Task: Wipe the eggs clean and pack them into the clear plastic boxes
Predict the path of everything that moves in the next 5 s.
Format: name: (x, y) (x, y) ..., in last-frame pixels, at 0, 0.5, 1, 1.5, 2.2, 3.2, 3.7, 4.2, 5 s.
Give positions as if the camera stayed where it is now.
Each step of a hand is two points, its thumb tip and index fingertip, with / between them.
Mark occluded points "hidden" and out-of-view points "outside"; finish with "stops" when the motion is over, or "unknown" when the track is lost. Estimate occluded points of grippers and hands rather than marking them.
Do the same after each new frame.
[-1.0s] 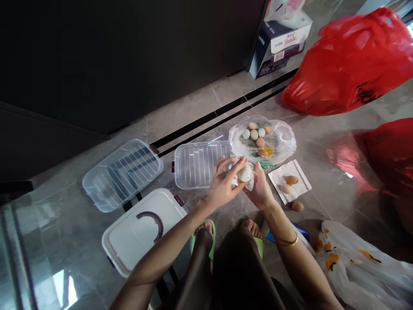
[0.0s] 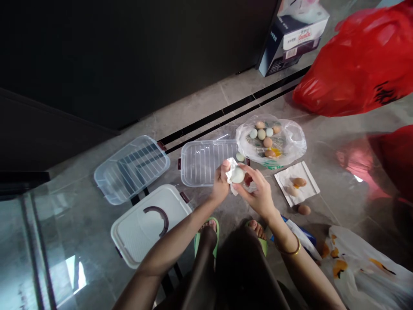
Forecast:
pale blue-white egg: (237, 175) (249, 176) (245, 171) (246, 171) (240, 178) (236, 148) stops
small crumpled white tissue: (230, 172) (236, 175) (238, 167) (237, 167) (235, 168) hidden hidden hidden (235, 172)
left hand: (224, 164)/(237, 170) (234, 158)/(241, 167) (236, 163)/(243, 156) (243, 166)/(249, 161) (238, 165)/(241, 171) (232, 167)/(237, 159) (232, 169)/(242, 162) (230, 171)/(239, 163) (238, 173)/(239, 165)
right hand: (235, 184)/(238, 166) (249, 181)/(249, 167) (240, 177)/(241, 163) (242, 178)/(246, 165) (237, 181)/(240, 169) (238, 150)/(236, 146) stops

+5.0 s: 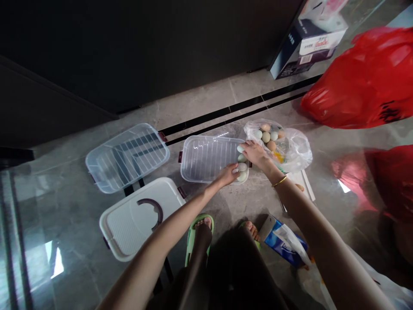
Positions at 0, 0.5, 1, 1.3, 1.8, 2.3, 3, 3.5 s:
small crumpled white tissue: (236, 171) (236, 176) (235, 174) (237, 173) (230, 170) (231, 160) (235, 159) (249, 165)
pale blue egg: (258, 134) (258, 134) (258, 134) (258, 134) (258, 134) (258, 134) (266, 134) (259, 167)
left hand: (239, 173)/(241, 165) (241, 169)/(242, 159) (239, 172)/(243, 171) (241, 172)/(242, 172) (235, 166)/(234, 156) (235, 155)/(231, 157) (232, 149)/(234, 151) (247, 156)/(253, 159)
right hand: (244, 151)/(240, 148) (246, 151)/(240, 149) (242, 158)/(240, 150) (244, 158)/(241, 152) (242, 154)/(239, 146) (264, 140)/(261, 133) (262, 138)/(267, 133) (257, 171)/(259, 162)

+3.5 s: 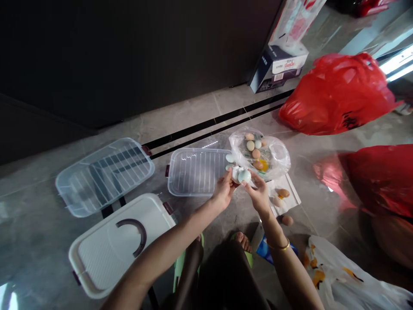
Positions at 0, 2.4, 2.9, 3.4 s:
small crumpled white tissue: (235, 175) (235, 203) (241, 219) hidden
pale blue egg: (245, 177) hidden (253, 208) (252, 206)
large white tissue: hidden (251, 196) (249, 201) (247, 206)
left hand: (232, 166)/(238, 168) (242, 202)/(239, 200) (246, 217)/(244, 207) (239, 212)/(244, 210)
right hand: (242, 181)/(244, 171) (250, 204)/(239, 196) unknown

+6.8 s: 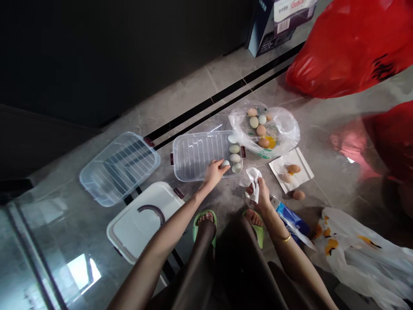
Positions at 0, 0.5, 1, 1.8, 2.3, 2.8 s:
large white tissue: (252, 183) (260, 172) (268, 161) (250, 121) (252, 113) (244, 170)
cream egg: (254, 122) (254, 122) (254, 122) hidden hidden (242, 155)
left hand: (229, 166)/(226, 161) (231, 170)/(227, 165) (231, 170)/(226, 168) (221, 166)/(222, 163) (219, 154)/(222, 151) (230, 161)/(241, 153)

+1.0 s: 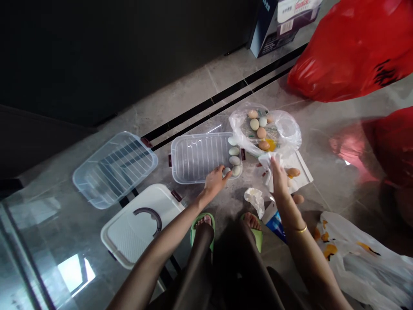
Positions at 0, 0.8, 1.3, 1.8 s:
large white tissue: (268, 165) (250, 123) (253, 115) (245, 176)
cream egg: (254, 124) hidden hidden (242, 160)
left hand: (230, 172)/(225, 171) (220, 169)/(222, 165) (218, 157)/(221, 154) (230, 167)/(241, 157)
right hand: (271, 152)/(264, 156) (246, 124)/(252, 120) (252, 125)/(256, 118) (247, 165)/(242, 161)

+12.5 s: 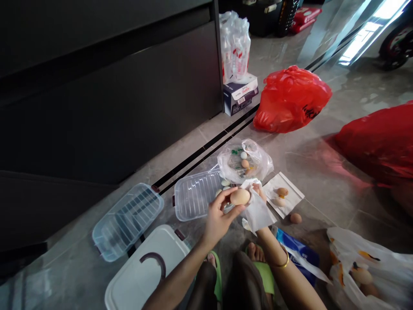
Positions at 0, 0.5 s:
left hand: (242, 204)/(237, 190) (237, 199)/(234, 205)

